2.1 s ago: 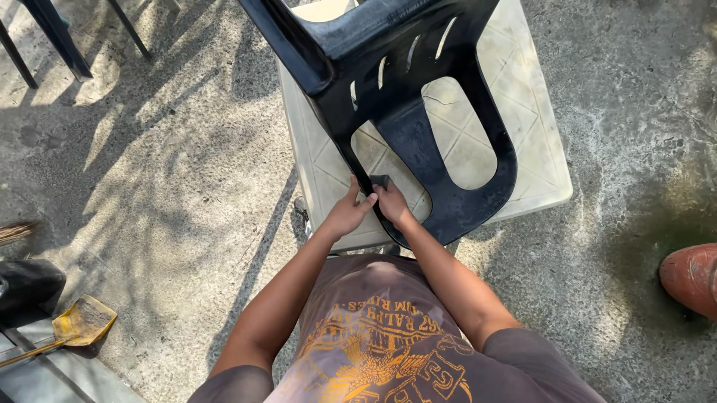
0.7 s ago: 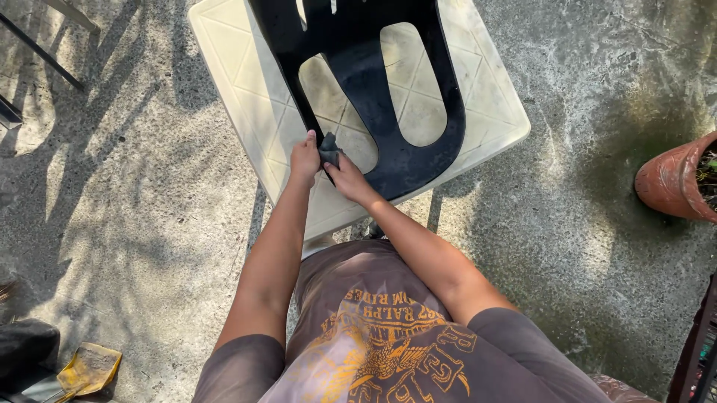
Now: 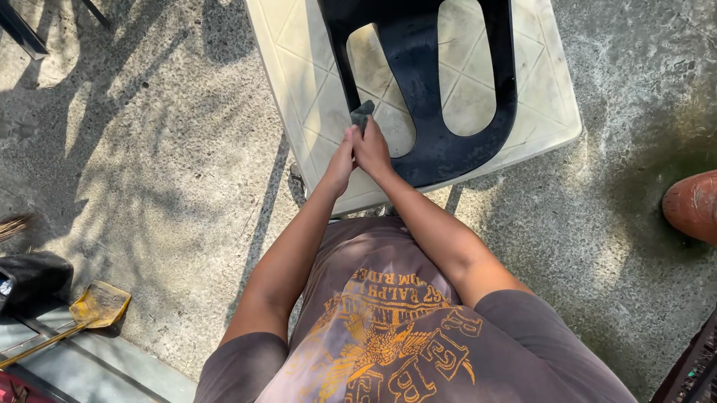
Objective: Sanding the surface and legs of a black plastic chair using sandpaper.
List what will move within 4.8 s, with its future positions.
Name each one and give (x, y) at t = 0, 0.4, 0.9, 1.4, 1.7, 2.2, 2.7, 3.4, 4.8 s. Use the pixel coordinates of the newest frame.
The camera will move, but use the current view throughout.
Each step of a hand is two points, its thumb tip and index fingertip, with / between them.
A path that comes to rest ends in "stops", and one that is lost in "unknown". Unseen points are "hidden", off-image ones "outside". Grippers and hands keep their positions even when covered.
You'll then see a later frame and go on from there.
black plastic chair: (406, 22) (405, 18) (405, 45) (407, 52) (412, 62) (407, 62) (399, 65) (403, 46) (370, 37)
dark gray sandpaper: (362, 115) (369, 132) (390, 158) (417, 166) (408, 121) (417, 122) (431, 118) (480, 118) (430, 166)
left hand: (346, 132)/(357, 128) (346, 130)/(357, 124) (354, 136)/(352, 129) (366, 147)/(360, 145) (365, 149)/(359, 149) (361, 153)/(355, 155) (345, 150)/(338, 151) (407, 175)/(403, 146) (428, 166)/(430, 157)
right hand: (358, 124)/(363, 124) (366, 141)/(374, 134) (383, 187)/(388, 175) (399, 185)/(404, 175) (391, 135)/(397, 133) (398, 143)/(405, 138) (413, 138)/(422, 133) (457, 138)/(466, 130) (444, 160)/(437, 159)

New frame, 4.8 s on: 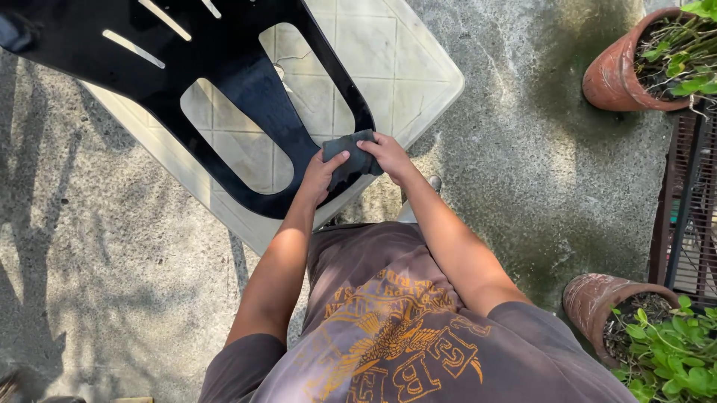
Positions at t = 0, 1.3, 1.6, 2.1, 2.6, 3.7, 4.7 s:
black plastic chair: (230, 62) (249, 39) outside outside outside outside (339, 5)
dark gray sandpaper: (351, 153) (352, 99) (352, 100) (323, 124) (319, 113) (342, 96) (370, 58)
left hand: (348, 154)/(348, 145) (365, 105)/(348, 104) (358, 103)/(344, 97) (348, 136)/(330, 108) (344, 124)/(322, 99) (366, 90)/(346, 79) (394, 59)/(379, 47)
right hand: (359, 142)/(354, 144) (318, 37)/(327, 54) (349, 43)/(349, 63) (339, 75)/(337, 94) (348, 57)/(338, 69) (360, 64)/(352, 90) (419, 19)/(415, 29)

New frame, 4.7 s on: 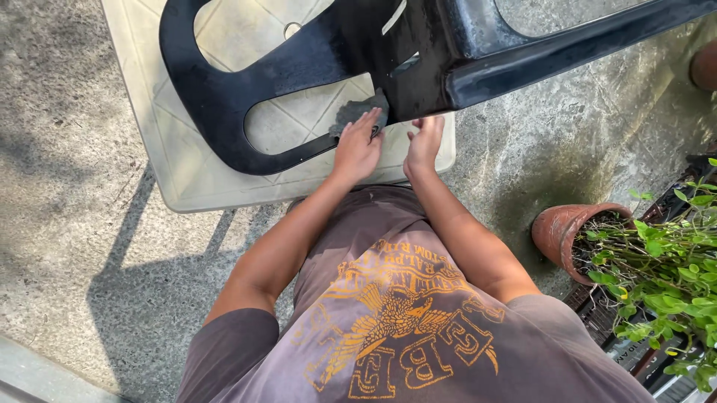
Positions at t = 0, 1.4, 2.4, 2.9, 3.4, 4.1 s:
black plastic chair: (370, 39) (352, 41) (364, 33) (370, 44) (363, 48) (371, 45)
dark gray sandpaper: (362, 114) (318, 94) (329, 45) (328, 62) (311, 79) (288, 89)
left hand: (382, 132)/(377, 110) (327, 116)/(317, 89) (336, 75)/(340, 32) (335, 103)/(347, 65) (316, 118)/(329, 85) (306, 129)/(307, 91)
right hand: (430, 110)/(422, 115) (354, 112)/(343, 121) (357, 125)/(355, 123) (359, 122)/(356, 119) (375, 125)/(368, 129) (377, 124)/(368, 125)

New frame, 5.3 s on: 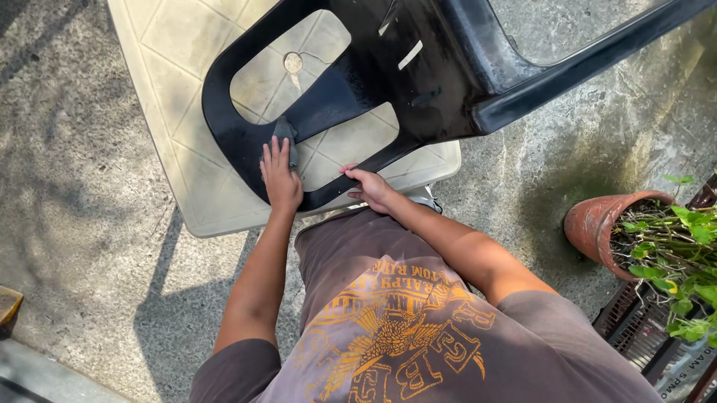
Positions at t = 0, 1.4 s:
black plastic chair: (383, 65) (442, 172)
dark gray sandpaper: (280, 142) (418, 187)
left hand: (288, 173)/(286, 139) (414, 186)/(406, 185)
right hand: (349, 172)/(342, 173) (438, 186)/(439, 197)

